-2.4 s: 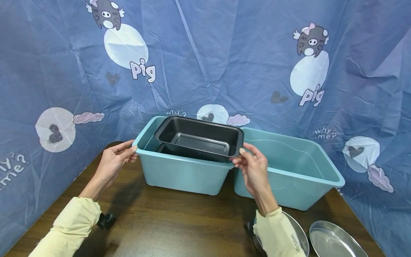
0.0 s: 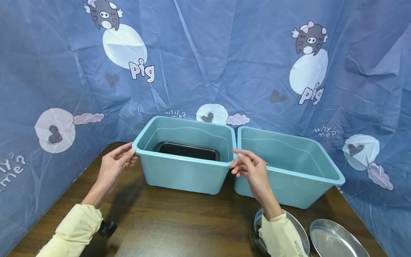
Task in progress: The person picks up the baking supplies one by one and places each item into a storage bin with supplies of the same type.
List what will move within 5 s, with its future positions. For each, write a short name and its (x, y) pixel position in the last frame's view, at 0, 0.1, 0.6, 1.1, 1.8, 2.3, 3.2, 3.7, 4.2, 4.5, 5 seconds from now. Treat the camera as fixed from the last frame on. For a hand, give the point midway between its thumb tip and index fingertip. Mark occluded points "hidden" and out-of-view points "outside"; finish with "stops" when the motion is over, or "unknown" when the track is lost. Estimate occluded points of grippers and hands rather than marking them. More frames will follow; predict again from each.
left hand: (136, 145) (137, 149) (143, 169) (159, 174) (182, 184) (194, 191) (212, 198) (223, 201) (231, 205) (234, 207) (240, 209)
right hand: (231, 150) (233, 151) (241, 154) (251, 156) (263, 160) (269, 163) (282, 168) (292, 171) (304, 174) (311, 174) (321, 176)

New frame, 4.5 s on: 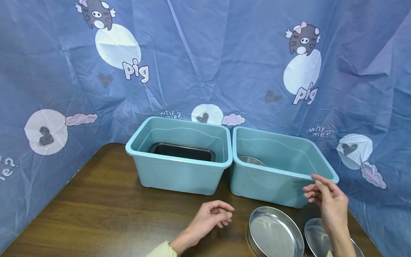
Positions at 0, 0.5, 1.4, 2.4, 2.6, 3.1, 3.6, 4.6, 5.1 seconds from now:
left hand: (229, 208) (235, 210) (242, 212) (245, 213) (246, 213) (248, 213) (249, 215) stops
right hand: (306, 174) (315, 176) (330, 176) (329, 173) (328, 171) (326, 169) stops

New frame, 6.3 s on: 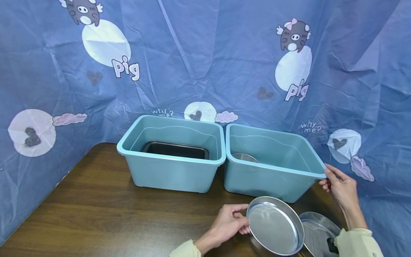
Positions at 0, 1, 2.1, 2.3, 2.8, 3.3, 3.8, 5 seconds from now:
round metal flour sieve: (275, 226) (280, 219) (285, 207) (286, 203) (287, 191) (290, 181) (292, 178) (284, 164)
left hand: (247, 209) (251, 201) (253, 189) (253, 185) (254, 177) (256, 169) (259, 166) (255, 155)

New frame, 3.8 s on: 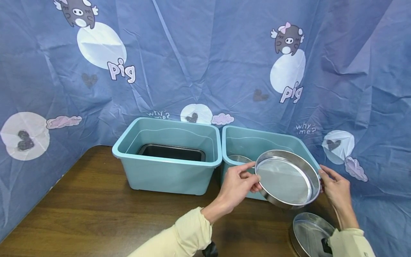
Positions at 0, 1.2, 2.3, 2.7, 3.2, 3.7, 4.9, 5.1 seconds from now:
round metal flour sieve: (287, 178) (277, 164) (272, 155) (273, 152) (273, 150) (269, 146) (265, 144) (266, 143)
left hand: (255, 167) (250, 156) (246, 149) (247, 148) (246, 146) (244, 144) (242, 139) (242, 139)

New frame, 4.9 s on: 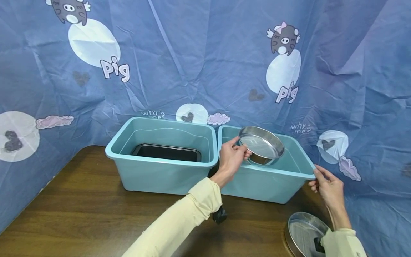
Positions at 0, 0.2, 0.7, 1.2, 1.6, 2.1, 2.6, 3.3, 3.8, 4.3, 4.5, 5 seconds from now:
round metal flour sieve: (261, 145) (261, 144) (240, 160) stops
left hand: (238, 139) (238, 139) (244, 140) (246, 144) (248, 147) (253, 156) (260, 169) (263, 191) (267, 202) (269, 210) (272, 212) (281, 220)

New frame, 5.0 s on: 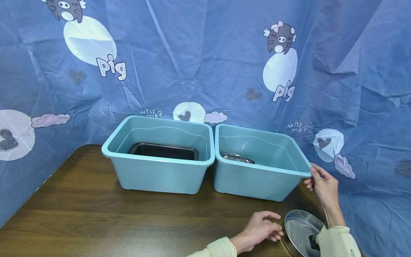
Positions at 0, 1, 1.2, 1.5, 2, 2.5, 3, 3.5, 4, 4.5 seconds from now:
round metal flour sieve: (309, 235) (309, 235) (309, 235) (309, 234) (309, 235) (309, 235) (308, 234) (307, 233) (305, 231) (299, 228)
left hand: (277, 218) (283, 221) (284, 222) (284, 222) (285, 222) (284, 222) (281, 222) (280, 221) (278, 218) (273, 214)

